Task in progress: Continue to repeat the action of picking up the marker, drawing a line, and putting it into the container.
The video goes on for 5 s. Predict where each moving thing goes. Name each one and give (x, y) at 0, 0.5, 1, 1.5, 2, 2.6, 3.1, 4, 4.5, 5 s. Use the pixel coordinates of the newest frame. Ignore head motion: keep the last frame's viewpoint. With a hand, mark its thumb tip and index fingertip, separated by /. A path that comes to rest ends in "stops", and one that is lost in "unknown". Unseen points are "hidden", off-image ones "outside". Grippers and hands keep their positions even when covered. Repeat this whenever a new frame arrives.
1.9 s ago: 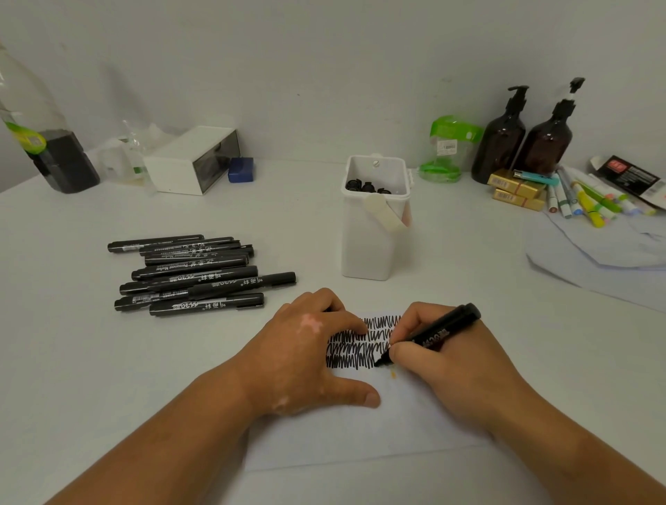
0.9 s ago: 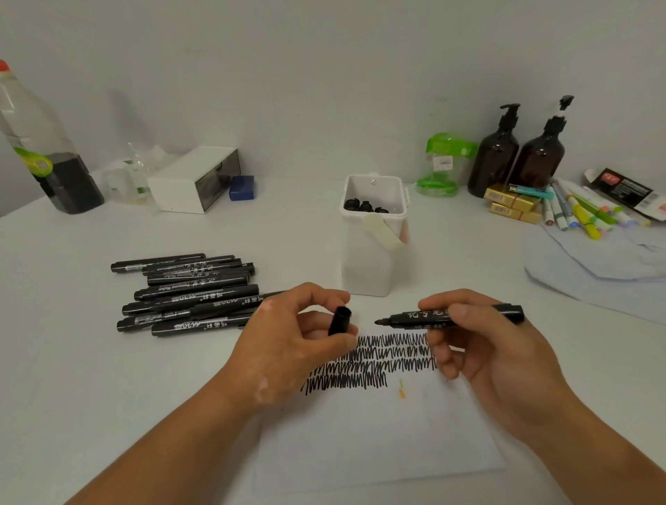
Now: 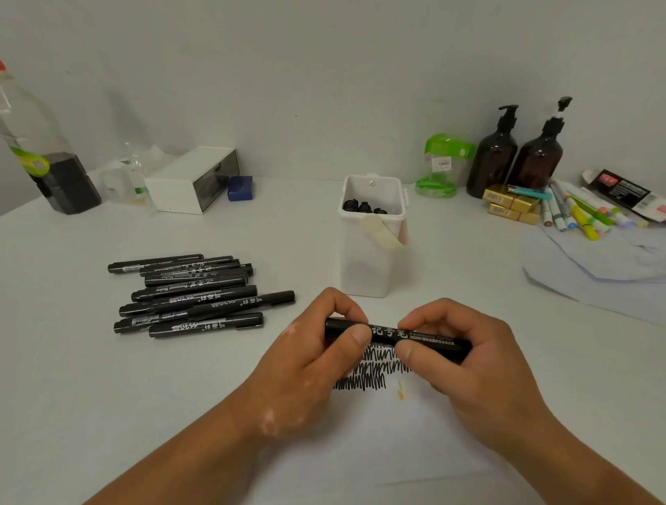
black permanent marker: (398, 337) (404, 338) (379, 323) (365, 333) (425, 295) (397, 161) (367, 203) hidden hidden hidden
black permanent marker: (206, 325) (206, 325) (206, 325) (206, 325) (206, 325) (206, 325) (206, 325) (206, 325) (216, 323) (212, 339)
left hand: (364, 328)/(362, 332) (370, 327)/(365, 337) (365, 332)/(364, 315) (376, 349)/(376, 331) (352, 325)/(351, 318) (334, 310)/(338, 310) (330, 303)/(333, 305) (333, 321)/(336, 319) (230, 335)/(243, 309) (241, 345)/(250, 327)
right hand: (400, 349)/(399, 333) (401, 348)/(405, 335) (404, 347)/(400, 328) (416, 332)/(399, 309) (470, 299)/(461, 279) (396, 134)/(397, 129) (366, 191)/(393, 209) (408, 344)/(406, 332) (412, 345)/(412, 332) (412, 349)/(415, 347)

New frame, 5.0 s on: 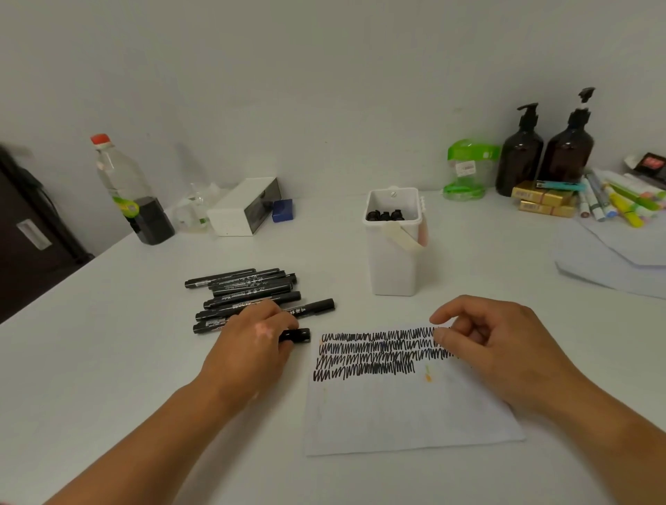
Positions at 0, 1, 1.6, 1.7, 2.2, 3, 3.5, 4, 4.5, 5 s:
black permanent marker: (266, 336) (415, 315) (439, 327) (439, 327) (438, 328) (469, 320) (453, 336) (457, 332) (462, 331) (480, 299)
left hand: (290, 339)/(296, 324) (381, 316)/(384, 303) (425, 335)/(415, 345) (428, 335)/(415, 346) (426, 335)/(414, 350) (429, 398)/(416, 330) (422, 391)/(408, 327) (421, 392)/(407, 328) (424, 394)/(407, 329) (385, 330)/(381, 290)
right hand: (434, 335)/(435, 332) (432, 323)/(434, 307) (414, 324)/(423, 335) (416, 325)/(423, 337) (412, 326)/(421, 340) (438, 331)/(428, 328) (419, 349)/(418, 342) (422, 345)/(424, 341) (429, 346)/(428, 343) (468, 303)/(453, 299)

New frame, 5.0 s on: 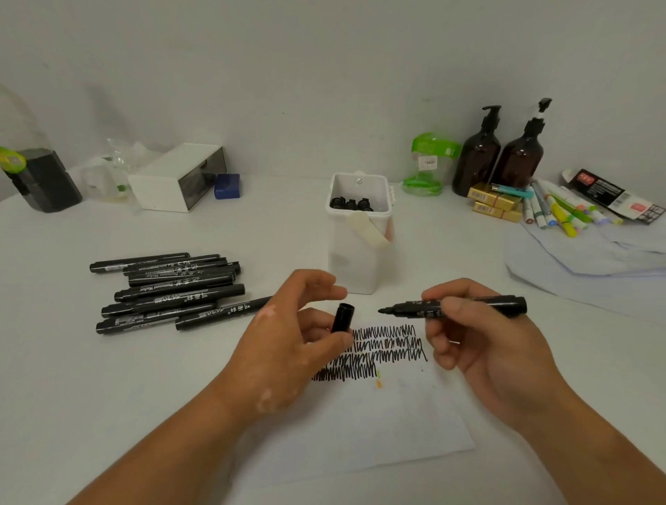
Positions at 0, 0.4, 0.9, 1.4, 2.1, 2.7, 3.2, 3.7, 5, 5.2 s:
black permanent marker: (453, 307) (448, 306) (390, 331) (398, 332) (380, 316) (365, 338) (398, 303) (380, 128) hidden hidden
left hand: (345, 337)/(345, 291) (351, 328)/(362, 313) (354, 320)/(351, 330) (359, 316)/(350, 337) (360, 324)/(359, 304) (370, 346)/(378, 334) (346, 314)/(348, 297) (309, 287)/(313, 283) (316, 292)/(320, 292) (317, 295)/(321, 292)
right hand: (441, 311)/(425, 306) (446, 303)/(440, 307) (397, 345)/(389, 327) (401, 342)/(400, 332) (401, 332)/(402, 325) (386, 341)/(375, 312) (441, 310)/(427, 285) (393, 97)/(387, 82) (393, 220)/(394, 230) (402, 319)/(402, 321)

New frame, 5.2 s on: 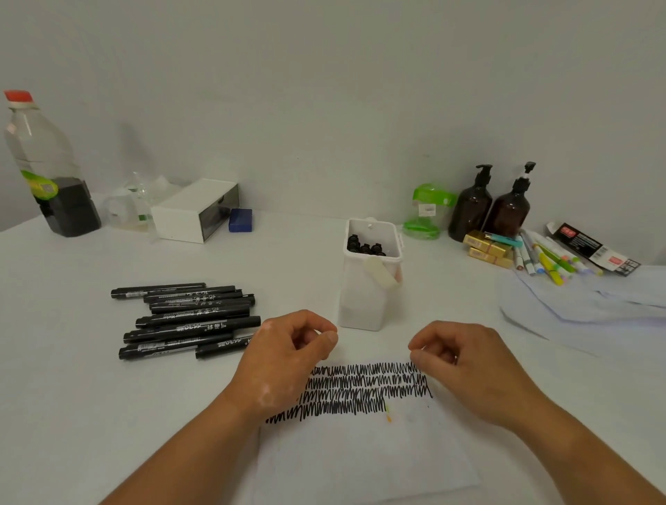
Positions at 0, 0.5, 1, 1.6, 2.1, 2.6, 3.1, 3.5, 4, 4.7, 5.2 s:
black permanent marker: (239, 344) (239, 344) (253, 351) (350, 329) (391, 346) (415, 365) (430, 376) (472, 352) (433, 375) (431, 372) (442, 369)
left hand: (334, 331)/(338, 329) (316, 347)/(320, 343) (257, 351)/(260, 328) (347, 332)/(344, 301) (361, 358)/(361, 332) (402, 377)/(386, 382) (417, 385)/(405, 391) (410, 421)/(390, 353) (392, 433)/(378, 362) (393, 434)/(376, 361) (395, 431)/(377, 356)
right hand: (411, 357)/(411, 359) (418, 370)/(418, 362) (412, 374)/(413, 369) (410, 385)/(402, 361) (407, 364)/(410, 347) (396, 373)/(397, 366) (410, 376)/(412, 379) (455, 349)/(451, 348) (396, 384)/(400, 380) (396, 383)/(400, 380) (406, 378)/(409, 377)

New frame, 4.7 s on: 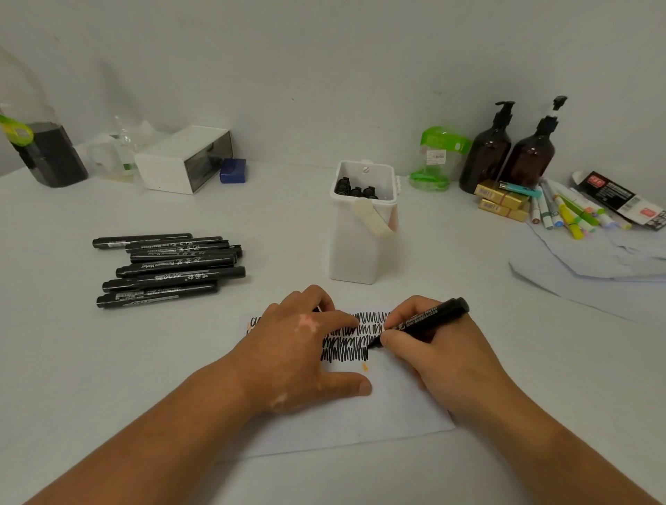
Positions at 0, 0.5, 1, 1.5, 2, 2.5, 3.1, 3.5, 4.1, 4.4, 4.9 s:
black permanent marker: (418, 324) (430, 320) (446, 294) (405, 307) (392, 308) (393, 304) (361, 288) (348, 295) (355, 278) (422, 95) (360, 173)
left hand: (375, 386)/(364, 313) (377, 383)/(365, 308) (344, 317)/(339, 290) (365, 322)/(369, 298) (352, 285)/(348, 312) (363, 294)/(355, 306) (352, 296)/(361, 269) (357, 290)/(358, 283) (350, 298)/(347, 289) (309, 268)/(311, 274) (312, 273)/(314, 280)
right hand: (383, 336)/(388, 332) (394, 330)/(397, 330) (442, 289)/(423, 287) (417, 308)/(403, 298) (392, 315)/(399, 305) (397, 316)/(402, 306) (405, 301)/(391, 311) (388, 304)/(386, 296) (383, 276)/(376, 248) (457, 52)/(449, 16) (360, 159)/(353, 156)

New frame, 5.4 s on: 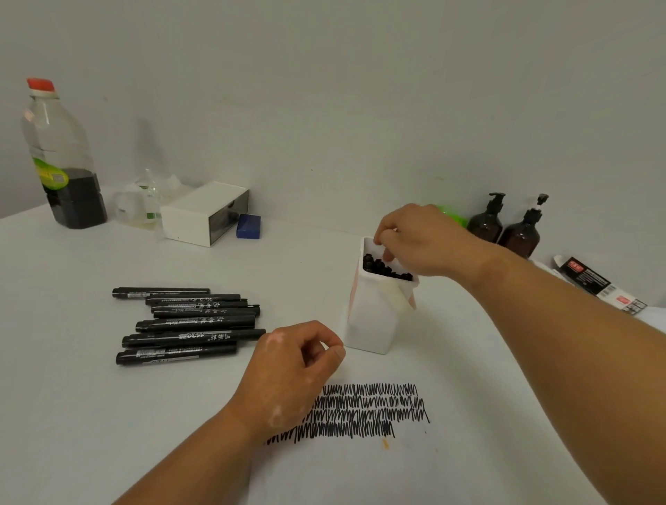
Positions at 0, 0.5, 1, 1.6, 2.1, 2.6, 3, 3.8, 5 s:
black permanent marker: (177, 353) (177, 353) (177, 353) (189, 360) (287, 352) (405, 373) (415, 388) (434, 394) (430, 399)
left hand: (341, 346)/(341, 354) (337, 348)/(340, 357) (318, 366)/(332, 360) (184, 375)/(204, 357) (289, 346)/(301, 343) (374, 383)/(377, 351) (399, 404)/(410, 389) (425, 421)/(410, 399) (400, 465)/(375, 381)
right hand: (392, 232)/(381, 247) (430, 360)/(424, 358) (423, 390)/(424, 392) (419, 394)/(420, 396) (418, 395)/(419, 396) (416, 389)/(415, 375) (418, 400)/(410, 388) (419, 399)/(425, 401) (397, 409)/(400, 401)

